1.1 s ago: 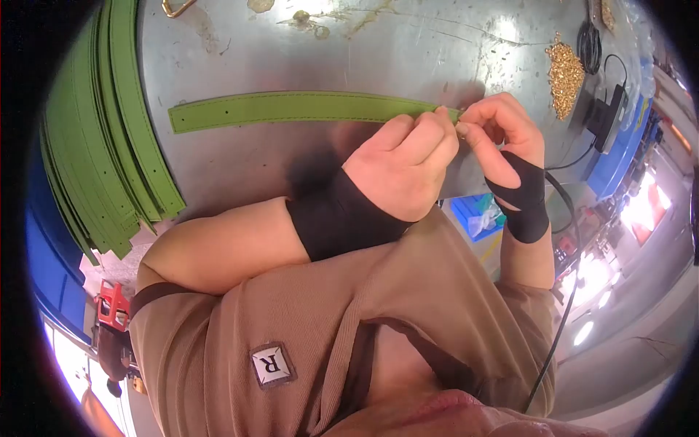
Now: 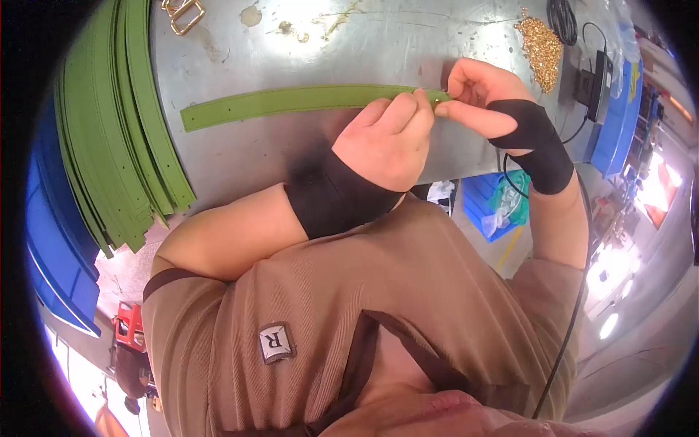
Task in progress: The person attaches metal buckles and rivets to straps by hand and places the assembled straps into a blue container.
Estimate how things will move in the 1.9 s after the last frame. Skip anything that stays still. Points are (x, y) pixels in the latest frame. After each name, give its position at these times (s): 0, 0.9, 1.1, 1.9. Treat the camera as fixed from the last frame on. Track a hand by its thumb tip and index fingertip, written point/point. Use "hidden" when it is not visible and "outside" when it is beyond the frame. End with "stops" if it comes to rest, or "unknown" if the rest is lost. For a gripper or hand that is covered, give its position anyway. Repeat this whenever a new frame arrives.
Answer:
green leather strap with gold buckle: (324, 96) (331, 95) (331, 94) (337, 79)
left hand: (410, 141)/(422, 108) (404, 145)/(419, 110) (405, 143)/(423, 113) (351, 159)/(364, 144)
right hand: (449, 106)/(463, 103) (449, 101)/(467, 110) (442, 106)/(466, 107) (445, 120)/(454, 101)

